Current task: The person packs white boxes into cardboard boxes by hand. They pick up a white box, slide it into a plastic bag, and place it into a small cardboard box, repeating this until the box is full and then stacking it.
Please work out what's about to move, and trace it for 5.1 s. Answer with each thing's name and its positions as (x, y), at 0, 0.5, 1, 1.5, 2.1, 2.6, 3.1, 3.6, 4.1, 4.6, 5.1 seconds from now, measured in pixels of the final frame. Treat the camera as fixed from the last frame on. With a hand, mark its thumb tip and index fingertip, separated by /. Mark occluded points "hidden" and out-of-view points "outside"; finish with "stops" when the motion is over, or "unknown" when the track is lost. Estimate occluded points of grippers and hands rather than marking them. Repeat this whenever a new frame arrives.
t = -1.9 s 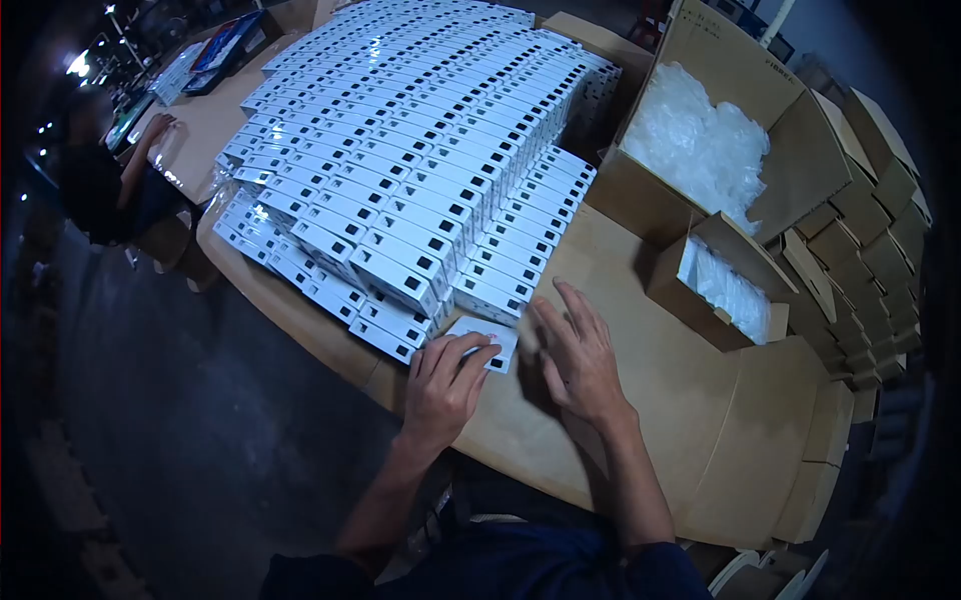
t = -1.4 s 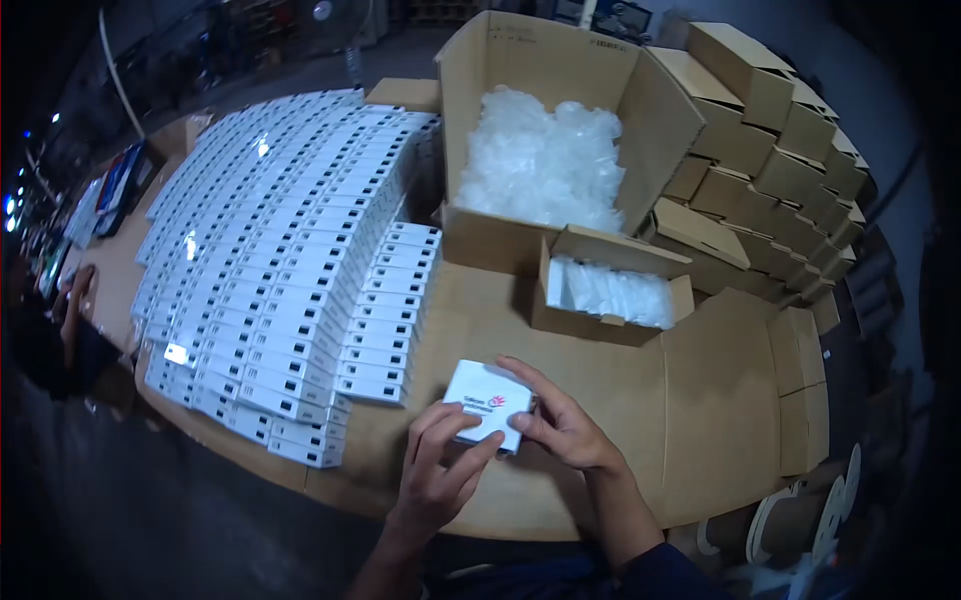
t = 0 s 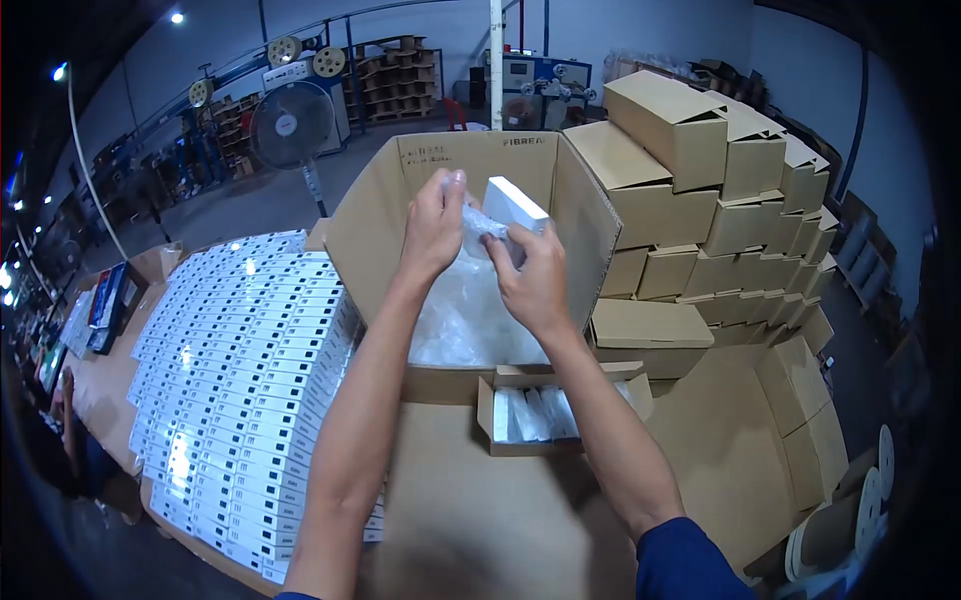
small white box: (515, 208) (556, 428) (563, 544) (564, 542) (577, 530) (596, 531) (559, 552) (536, 540) (524, 535) (483, 526) (491, 538)
clear plastic bag: (480, 229) (527, 482) (513, 564) (534, 568) (517, 534) (511, 550) (526, 575) (511, 570) (505, 571) (489, 557) (492, 555)
left hand: (462, 176)/(469, 191) (511, 478)/(500, 431) (472, 537)/(479, 537) (532, 571)/(519, 570) (502, 544)/(491, 528) (515, 571)/(508, 553) (520, 581)/(518, 561) (497, 569)/(500, 542) (493, 558)/(498, 537) (460, 538)/(468, 514) (446, 535)/(465, 515)
right hand: (482, 244)/(497, 238) (526, 481)/(539, 455) (539, 576)/(542, 571) (540, 575)/(550, 565) (547, 561)/(555, 556) (586, 553)/(578, 548) (583, 575)/(566, 572) (530, 563)/(536, 548) (531, 541)/(521, 517) (524, 552)/(538, 526) (528, 549)/(531, 542)

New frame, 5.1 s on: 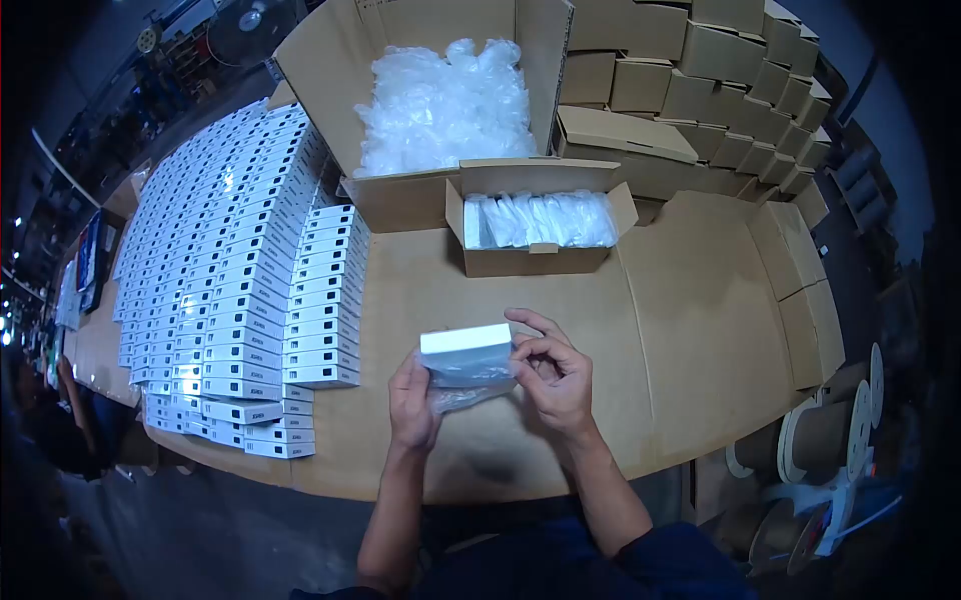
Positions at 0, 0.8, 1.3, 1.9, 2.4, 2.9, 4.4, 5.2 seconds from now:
small white box: (467, 357) (473, 372) (475, 365) (479, 372) (444, 349) (327, 174) (439, 190) (537, 296)
clear plastic bag: (470, 379) (473, 363) (475, 359) (476, 374) (438, 350) (327, 178) (441, 190) (541, 296)
small cardboard box with bagged white boxes: (538, 226) (538, 226) (538, 226) (538, 226) (538, 226) (538, 226) (538, 226) (544, 272)
left hand: (418, 359)/(439, 335) (433, 358)/(448, 322) (447, 353)/(464, 348) (438, 356)/(454, 340) (465, 373)/(471, 338) (441, 270)/(444, 218) (439, 273)/(438, 221) (434, 265)/(426, 261)
right hand: (509, 368)/(511, 357) (519, 356)/(522, 347) (533, 356)/(541, 327) (508, 387)/(502, 358) (513, 376)/(498, 359) (500, 220)/(507, 207) (460, 272)/(481, 210) (637, 268)/(630, 295)

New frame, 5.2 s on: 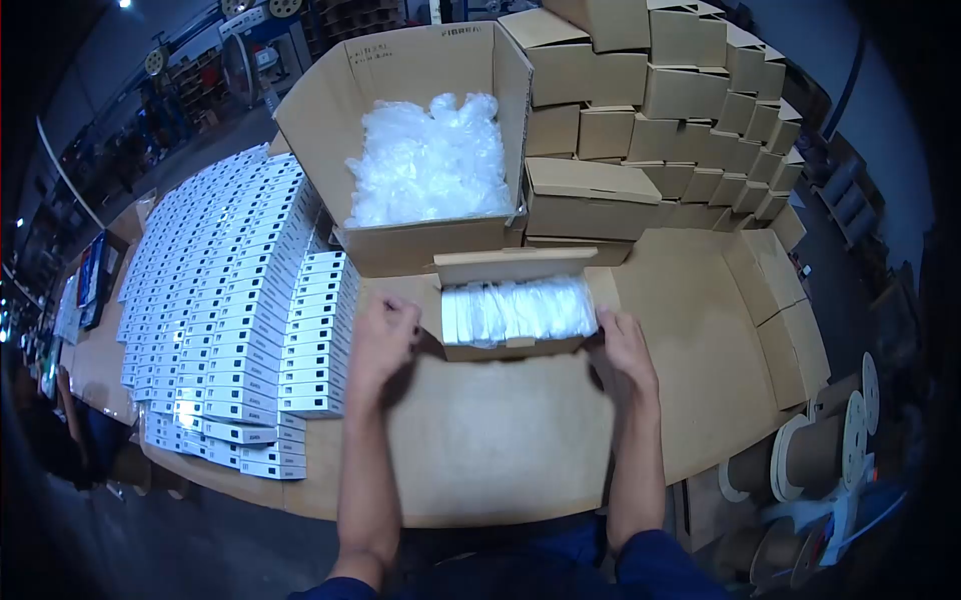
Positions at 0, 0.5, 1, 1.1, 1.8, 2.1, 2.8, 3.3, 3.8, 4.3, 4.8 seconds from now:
small cardboard box with bagged white boxes: (515, 313) (517, 354) (512, 351) (514, 351) (514, 348) (516, 358) (515, 359) (512, 355) stops
left hand: (414, 308)/(408, 304) (444, 296)/(449, 293) (494, 412)/(437, 311) (495, 404)/(441, 307) (513, 373)/(433, 284) (484, 384)/(450, 337) (470, 386)/(476, 369) (477, 403)/(498, 378) (477, 389)/(495, 371) (499, 389)/(493, 386) (504, 389)/(489, 379)
right hand: (602, 307)/(599, 332) (605, 351)/(595, 376) (551, 393)/(585, 327) (547, 393)/(578, 327) (526, 390)/(569, 332) (522, 379)/(554, 334) (532, 409)/(534, 400) (587, 379)/(588, 369) (541, 406)/(547, 383) (529, 391)/(535, 387) (527, 390)/(539, 387)

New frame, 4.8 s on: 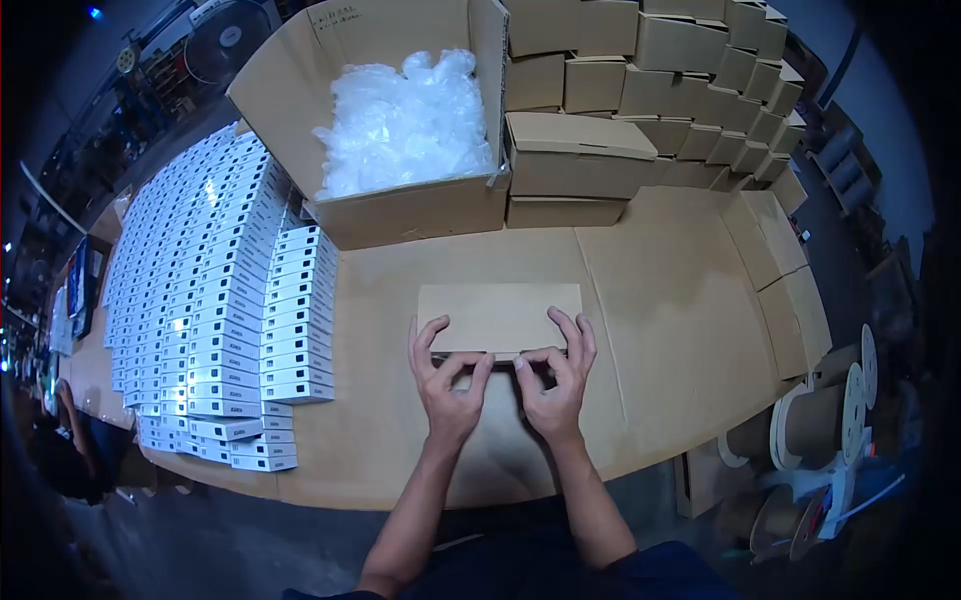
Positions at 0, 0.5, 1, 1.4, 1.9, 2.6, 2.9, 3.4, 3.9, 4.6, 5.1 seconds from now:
small cardboard box with bagged white boxes: (500, 321) (502, 316) (636, 305) (798, 218) stops
empty small cardboard box: hidden hidden outside outside outside outside outside outside outside hidden (470, 294)
left hand: (492, 364)/(476, 354) (495, 354)/(467, 332) (591, 314)/(580, 261) (772, 193)/(773, 169) (767, 194)/(763, 179) (766, 198)/(760, 185) (781, 173)/(780, 161) outside outside unknown
right hand: (516, 365)/(530, 361) (518, 354)/(568, 301) (661, 363)/(712, 319) (809, 262)/(843, 253) (800, 250)/(826, 247) (798, 253)/(823, 250) (840, 256)/(842, 253) (748, 60)/(753, 36) outside unknown

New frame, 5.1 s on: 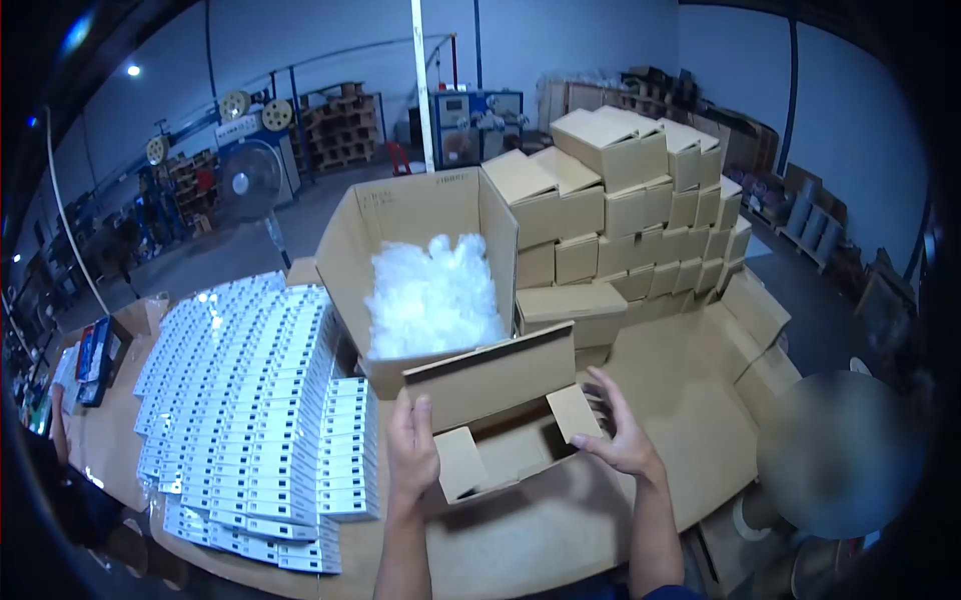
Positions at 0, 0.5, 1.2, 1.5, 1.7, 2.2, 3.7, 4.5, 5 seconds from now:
empty small cardboard box: (506, 424) (495, 454) (491, 392) (498, 386) (498, 386) (504, 385) (493, 388) stops
small white box: hidden hidden hidden hidden hidden (353, 500) (356, 527) (472, 293) (454, 249)
left hand: (422, 396)/(430, 376) (456, 441)/(432, 416) (456, 391)/(437, 389) (448, 379)/(434, 379) (444, 379)/(434, 381) (465, 411)/(439, 388) (373, 548)/(371, 534) (402, 272)/(398, 261) (391, 240)/(389, 241)
right hand: (570, 443)/(592, 372) (533, 476)/(545, 422) (527, 395)/(540, 365) (565, 373)/(561, 368) (569, 373)/(565, 368) (562, 378)/(582, 355) (401, 503)/(371, 477) (473, 306)/(459, 302) (445, 265)/(439, 256)

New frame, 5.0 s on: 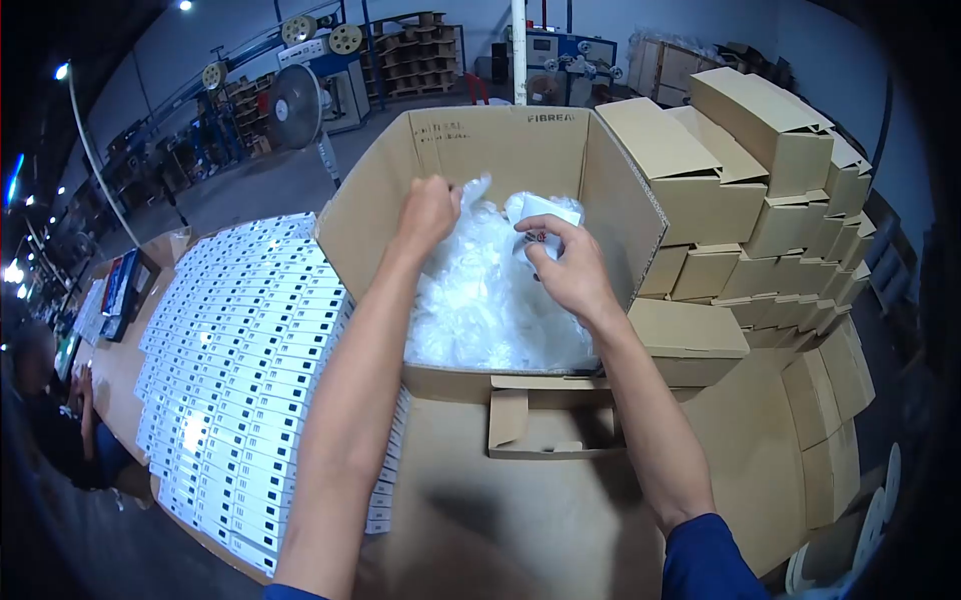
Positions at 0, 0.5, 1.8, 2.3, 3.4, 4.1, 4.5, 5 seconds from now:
small white box: (547, 223) (534, 199) (564, 569) (580, 541) (607, 546) (601, 555) (559, 559) (530, 567)
clear plastic bag: (471, 193) (474, 203) (508, 569) (521, 564) (517, 569) (511, 562) (521, 573) (517, 580)
left hand: (455, 192)/(451, 192) (421, 204)/(439, 195) (463, 575)/(449, 538) (508, 591)/(507, 563) (517, 582)/(511, 561) (517, 580)/(508, 561) (521, 584)/(515, 564) (524, 591)/(521, 567)
right hand: (530, 248)/(522, 231) (523, 194)/(509, 196) (536, 585)/(539, 575) (557, 560)/(561, 554) (554, 579)/(574, 560) (600, 573)/(592, 574) (572, 570)/(557, 573) outside/(525, 568)

